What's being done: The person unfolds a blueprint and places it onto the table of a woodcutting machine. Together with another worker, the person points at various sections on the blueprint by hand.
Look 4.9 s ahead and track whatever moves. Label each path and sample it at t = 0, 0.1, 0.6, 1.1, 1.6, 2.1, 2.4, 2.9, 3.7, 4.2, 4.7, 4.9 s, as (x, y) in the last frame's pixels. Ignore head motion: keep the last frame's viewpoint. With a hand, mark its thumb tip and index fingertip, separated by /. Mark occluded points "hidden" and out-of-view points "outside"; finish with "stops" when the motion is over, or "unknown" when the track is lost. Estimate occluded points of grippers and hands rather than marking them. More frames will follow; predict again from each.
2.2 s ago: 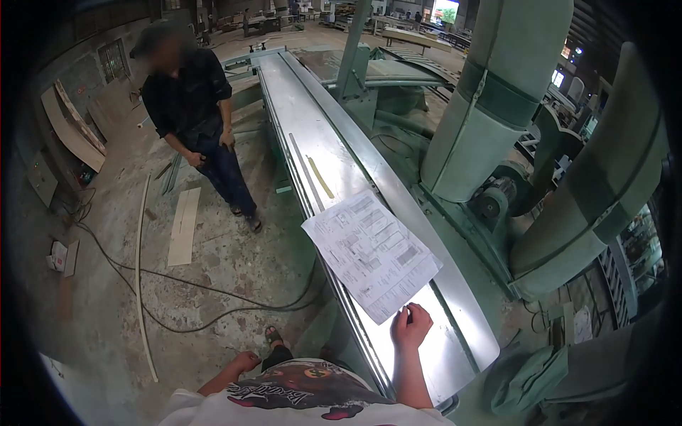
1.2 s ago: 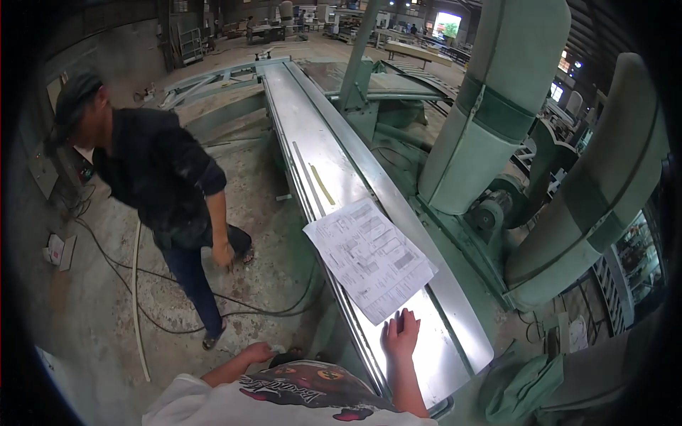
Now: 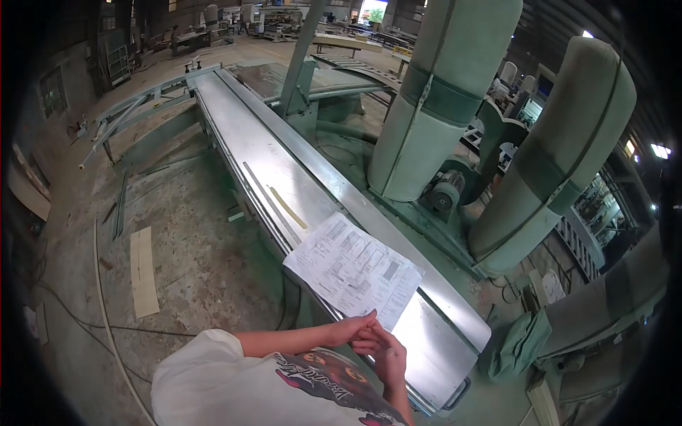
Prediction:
left hand: (372, 310)/(384, 333) (368, 312)/(379, 335) (365, 332)/(369, 357) (419, 393)/(407, 416) outside outside (451, 407)/(456, 397) (453, 384)/(451, 375) (463, 398)/(455, 390) (467, 397)/(457, 391) (470, 406)/(464, 396) (470, 408)/(464, 397)
right hand: (390, 346)/(372, 326) (386, 343)/(368, 327) (375, 370)/(373, 352) outside/(415, 417) outside outside outside outside outside unknown

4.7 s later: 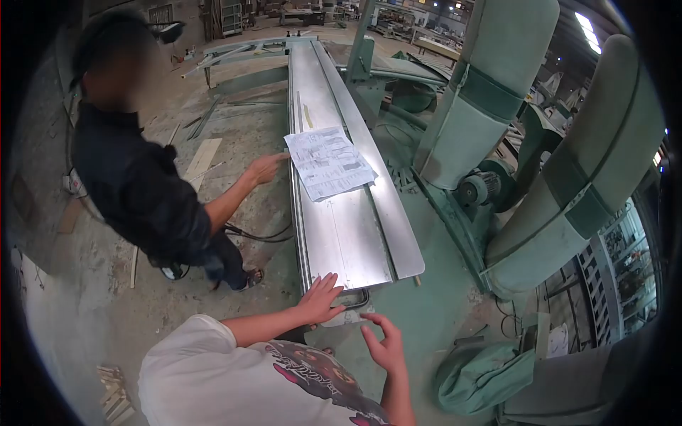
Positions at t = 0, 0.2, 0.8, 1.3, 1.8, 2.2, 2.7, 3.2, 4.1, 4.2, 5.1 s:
left hand: (343, 309)/(341, 287) (342, 310)/(340, 287) (336, 303)/(337, 285) (317, 192)/(319, 184) (316, 175)/(317, 168) stops
right hand: (361, 331)/(363, 317) (361, 320)/(366, 306) (355, 269)/(362, 258) (351, 224)/(357, 218) (355, 224)/(361, 218) stops

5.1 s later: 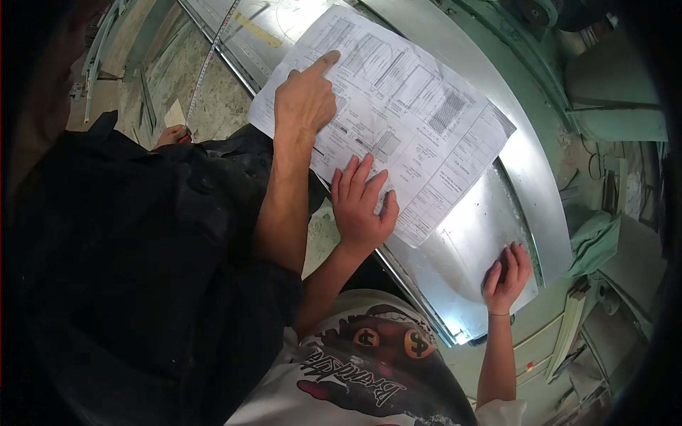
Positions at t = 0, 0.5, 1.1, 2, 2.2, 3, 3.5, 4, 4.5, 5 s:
right hand: (501, 263)/(510, 249) (502, 263)/(509, 250) (500, 265)/(508, 252) (419, 111)/(417, 97) (418, 117)/(415, 102) (422, 120)/(415, 97) (396, 63)/(389, 48) (411, 68)/(394, 61) (428, 89)/(402, 76) (426, 91)/(394, 72)

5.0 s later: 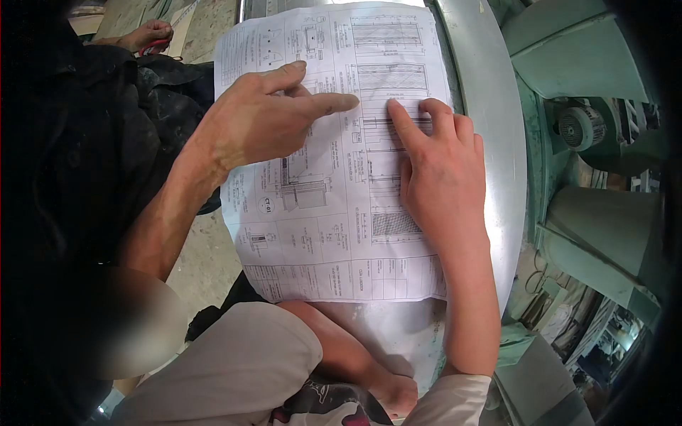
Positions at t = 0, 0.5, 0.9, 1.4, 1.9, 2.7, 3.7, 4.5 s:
left hand: (290, 114)/(340, 104) (293, 119)/(337, 106) (292, 123)/(344, 103) (295, 124)/(344, 105) (292, 125)/(342, 105) (296, 125)/(343, 105) (287, 136)/(296, 128) (283, 162)/(271, 157)
right hand: (421, 154)/(398, 107) (417, 154)/(396, 105) (418, 155)/(398, 107) (417, 156)/(398, 108) (420, 156)/(406, 110) (420, 159)/(404, 116) (421, 161)/(401, 120) (391, 167)/(393, 128)

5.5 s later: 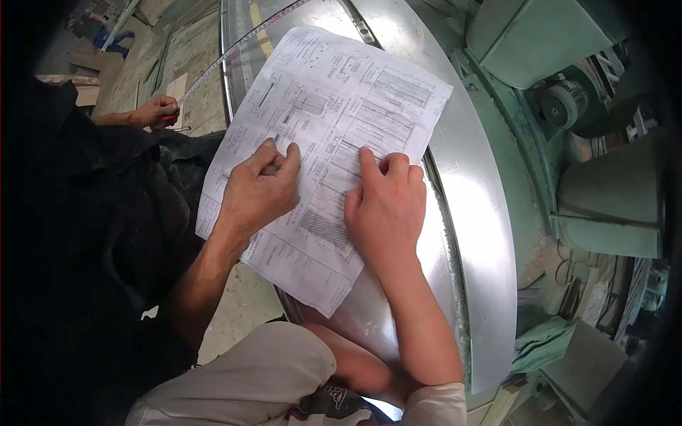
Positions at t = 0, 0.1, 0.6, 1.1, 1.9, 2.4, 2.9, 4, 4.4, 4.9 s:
left hand: (263, 141)/(292, 142) (259, 139)/(287, 139) (255, 133)/(286, 132) (266, 138)/(289, 138) (266, 126)/(300, 123) (289, 120)/(342, 127) (296, 121)/(350, 134) (297, 120)/(351, 129) (297, 131)/(334, 118) (297, 128)/(338, 120)
right hand: (365, 189)/(368, 154) (362, 189)/(364, 154) (354, 187)/(364, 155) (353, 188)/(367, 157) (351, 189)/(364, 156) (349, 188)/(366, 155) (349, 188)/(365, 157) (352, 182)/(366, 154) stops

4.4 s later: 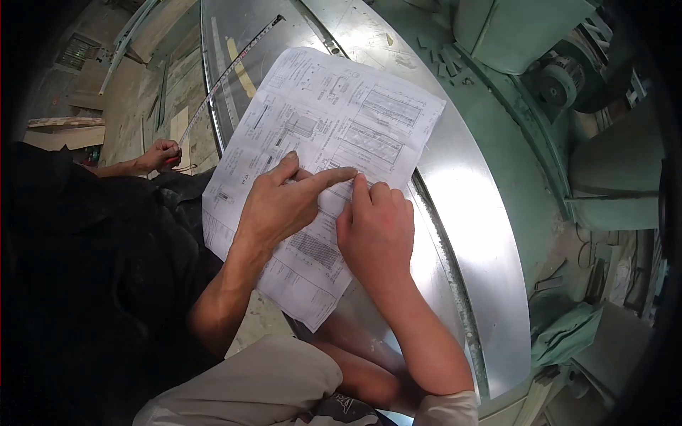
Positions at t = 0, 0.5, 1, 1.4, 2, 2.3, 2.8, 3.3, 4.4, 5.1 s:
left hand: (292, 163)/(326, 145) (291, 160)/(330, 147) (289, 163)/(326, 149) (288, 162)/(329, 149) (307, 174)/(333, 152) (332, 196)/(332, 155) (310, 200)/(339, 167) (327, 198)/(340, 169) (296, 154)/(346, 167) (289, 150)/(344, 159)

